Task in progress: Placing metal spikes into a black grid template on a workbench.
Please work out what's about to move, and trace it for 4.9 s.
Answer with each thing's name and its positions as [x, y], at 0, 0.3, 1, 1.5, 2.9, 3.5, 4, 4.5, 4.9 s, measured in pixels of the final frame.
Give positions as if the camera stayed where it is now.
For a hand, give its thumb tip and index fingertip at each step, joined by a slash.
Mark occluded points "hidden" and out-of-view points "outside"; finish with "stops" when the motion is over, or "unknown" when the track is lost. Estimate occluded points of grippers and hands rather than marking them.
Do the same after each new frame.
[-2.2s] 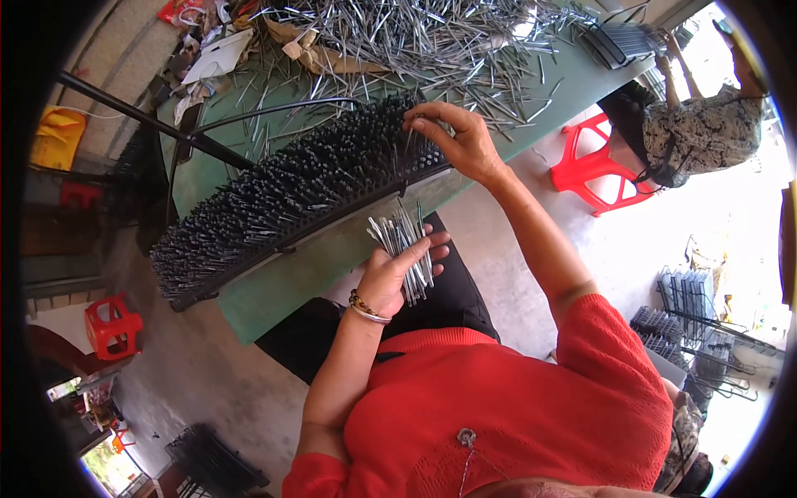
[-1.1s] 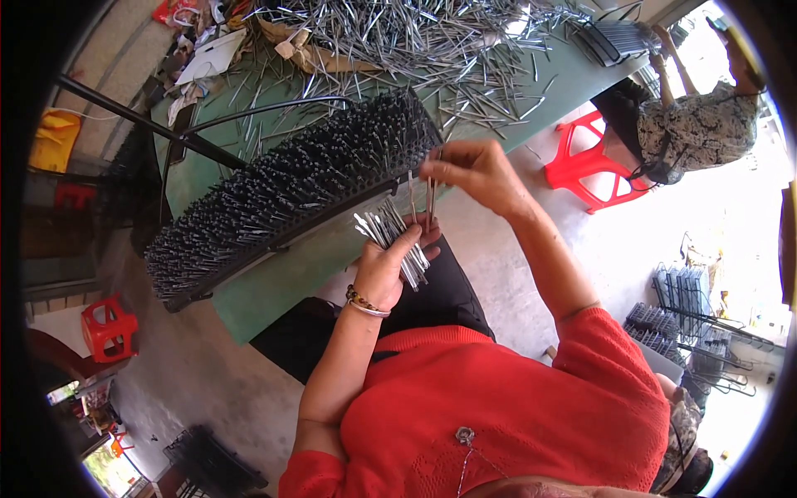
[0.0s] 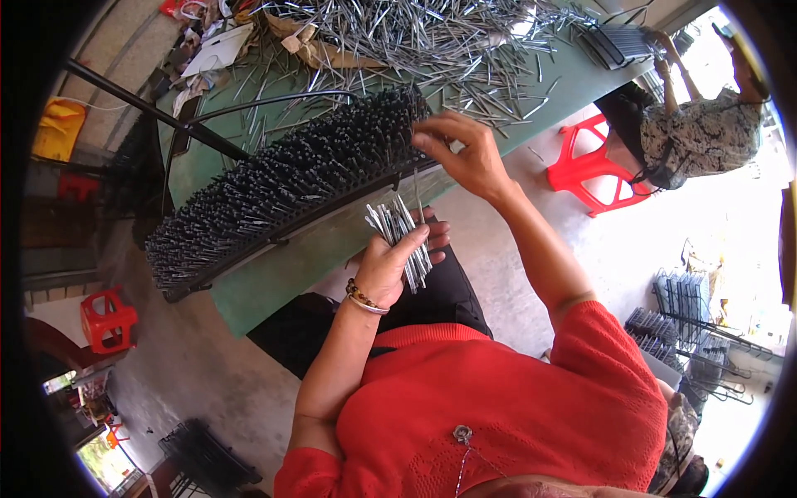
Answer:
bundle of metal spikes: [402, 240] [412, 241] [405, 222] [409, 232] [404, 238] [405, 233] [401, 226] [406, 235] [406, 237]
small pinch of metal spikes: hidden hidden [444, 160] [446, 116] hidden hidden hidden hidden hidden
small pinch of metal spikes: hidden hidden hidden hidden hidden hidden [418, 175] [419, 135] [408, 138]
left hand: [425, 229]/[430, 216] [435, 230]/[442, 216] [428, 207]/[432, 198] [431, 218]/[436, 210] [420, 226]/[429, 222] [420, 217]/[430, 208] [417, 209]/[424, 202] [424, 222]/[433, 212] [423, 228]/[433, 219]
right hand: [416, 148]/[415, 133] [414, 200]/[420, 201] [452, 126]/[447, 122] [447, 100]/[447, 88] [403, 120]/[390, 108] [406, 182]/[407, 179] [413, 163]/[411, 164] [425, 118]/[421, 108] [413, 128]/[413, 111]

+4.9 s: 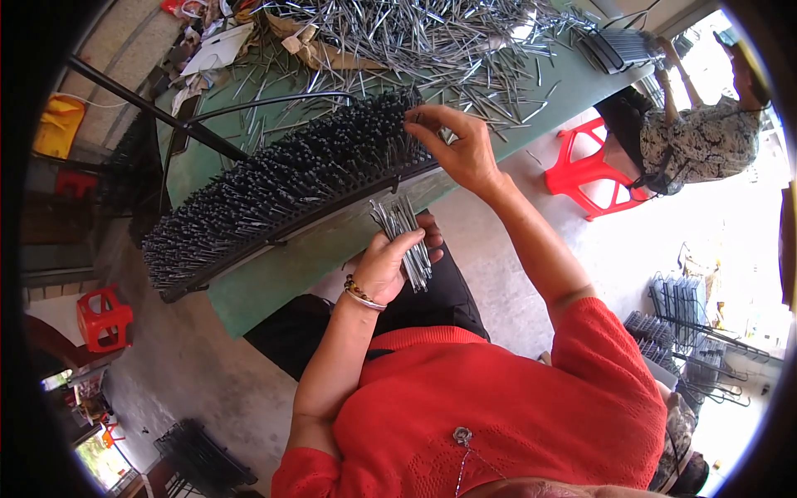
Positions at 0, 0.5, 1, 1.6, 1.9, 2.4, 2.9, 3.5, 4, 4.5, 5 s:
small pinch of metal spikes: hidden hidden hidden [438, 152] [429, 135] hidden hidden hidden hidden hidden hidden
small pinch of metal spikes: hidden hidden hidden hidden hidden hidden hidden hidden [420, 202] [413, 142] hidden
left hand: [421, 231]/[432, 222] [425, 233]/[436, 222] [425, 225]/[437, 213] [420, 211]/[430, 207] [424, 220]/[432, 214] [422, 218]/[432, 212] [425, 233]/[435, 227] [415, 226]/[436, 226] [414, 220]/[432, 211] [422, 224]/[438, 218] [424, 226]/[441, 222]
right hand: [413, 131]/[413, 114] [410, 147]/[400, 130] [413, 198]/[416, 194] [441, 129]/[439, 129] [431, 121]/[429, 106] [431, 147]/[426, 127] [415, 133]/[413, 111] [394, 154]/[390, 137] [418, 168]/[416, 169] [419, 126]/[418, 118] [416, 141]/[413, 128]

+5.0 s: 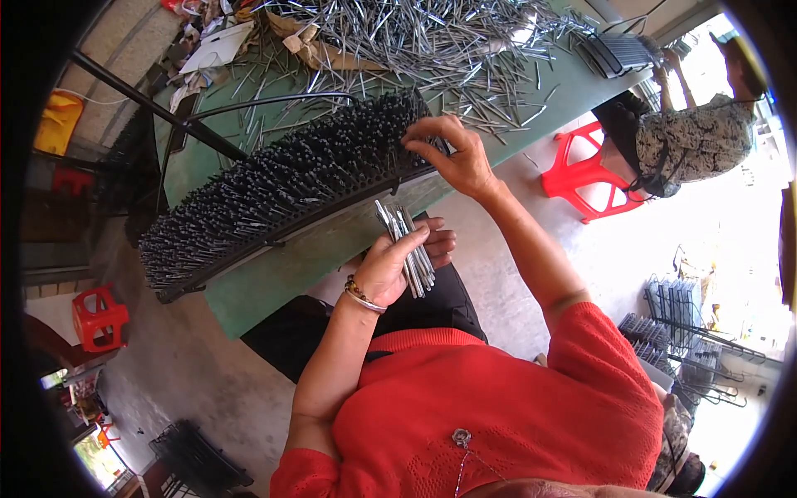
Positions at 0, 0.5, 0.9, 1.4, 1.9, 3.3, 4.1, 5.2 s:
bundle of metal spikes: [407, 247] [408, 245] [413, 244] [417, 244] [416, 244] [424, 247] [422, 246] [418, 257]
small pinch of metal spikes: hidden hidden [424, 217] [443, 136] hidden hidden hidden hidden
left hand: [424, 229]/[441, 224] [427, 229]/[444, 225] [431, 229]/[447, 223] [435, 224]/[450, 221] [433, 227]/[449, 223] [438, 225]/[457, 226] [438, 230]/[456, 228] [441, 239]/[458, 238]
right hand: [417, 143]/[414, 130] [411, 159]/[402, 144] [418, 197]/[419, 198] [456, 112]/[452, 105] [426, 139]/[421, 125] [472, 121]/[468, 116] [443, 143]/[438, 124] [455, 166]/[448, 163]

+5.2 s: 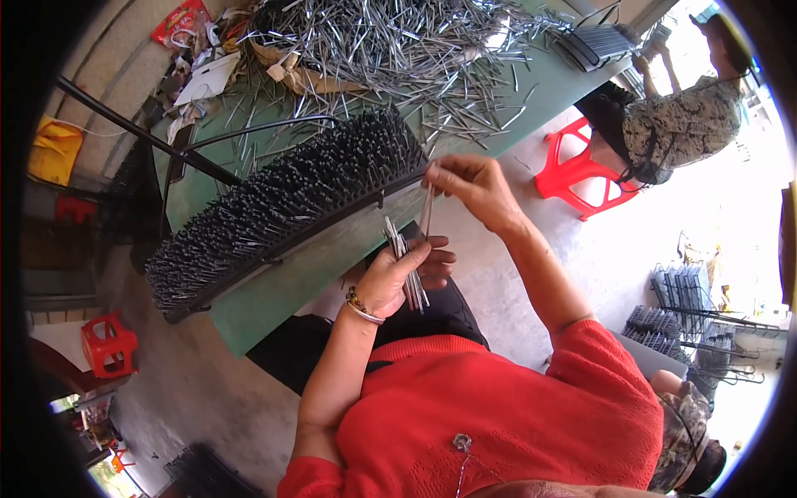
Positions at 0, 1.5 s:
bundle of metal spikes: [406, 264] [382, 232]
left hand: [425, 244]/[444, 243] [410, 221]/[422, 221]
right hand: [432, 173]/[426, 172] [452, 127]/[449, 108]

